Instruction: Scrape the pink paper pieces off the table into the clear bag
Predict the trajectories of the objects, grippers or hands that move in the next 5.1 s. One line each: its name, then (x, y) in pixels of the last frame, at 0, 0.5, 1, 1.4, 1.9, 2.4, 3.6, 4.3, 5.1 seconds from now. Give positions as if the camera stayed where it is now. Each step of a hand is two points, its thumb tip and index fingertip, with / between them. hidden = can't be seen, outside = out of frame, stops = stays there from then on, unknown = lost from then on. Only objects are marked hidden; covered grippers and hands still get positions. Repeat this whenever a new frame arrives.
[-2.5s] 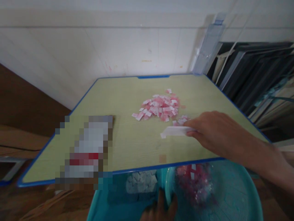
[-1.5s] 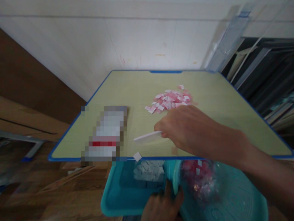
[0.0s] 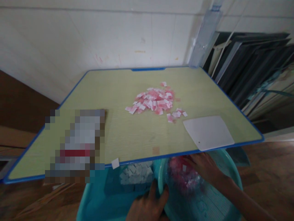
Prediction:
white paper square: (184, 168) (184, 168) (184, 168) (184, 168) (184, 168) (184, 168) (184, 168) (187, 169) (190, 170)
left hand: (158, 215)/(167, 188) outside/(167, 189) outside/(168, 188) outside/(168, 188) outside/(168, 188) outside/(168, 188) (157, 210)/(165, 200) outside/(168, 188) outside/(168, 188)
right hand: (187, 158)/(184, 156) (193, 160)/(189, 163) (195, 165)/(185, 162) (187, 164)/(182, 160) (190, 160)/(192, 168) (193, 160)/(193, 169) (150, 188)/(143, 188) (187, 168)/(183, 169) (193, 167)/(191, 173)

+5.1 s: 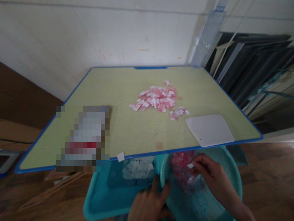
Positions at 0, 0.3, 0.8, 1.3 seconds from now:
white paper square: (191, 166) (130, 184) hidden hidden
left hand: (163, 217)/(169, 183) (162, 200)/(165, 197) (165, 215)/(170, 182) (155, 200)/(169, 183)
right hand: (194, 162)/(192, 168) (140, 185)/(131, 189) (214, 155)/(212, 133) unknown

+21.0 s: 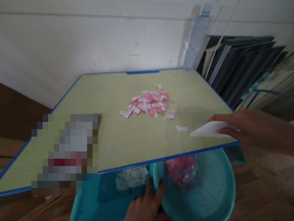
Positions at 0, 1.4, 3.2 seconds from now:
small clump of white paper pieces: (181, 128) (147, 155) hidden
left hand: (158, 217)/(163, 183) (163, 220)/(165, 181) outside/(164, 183)

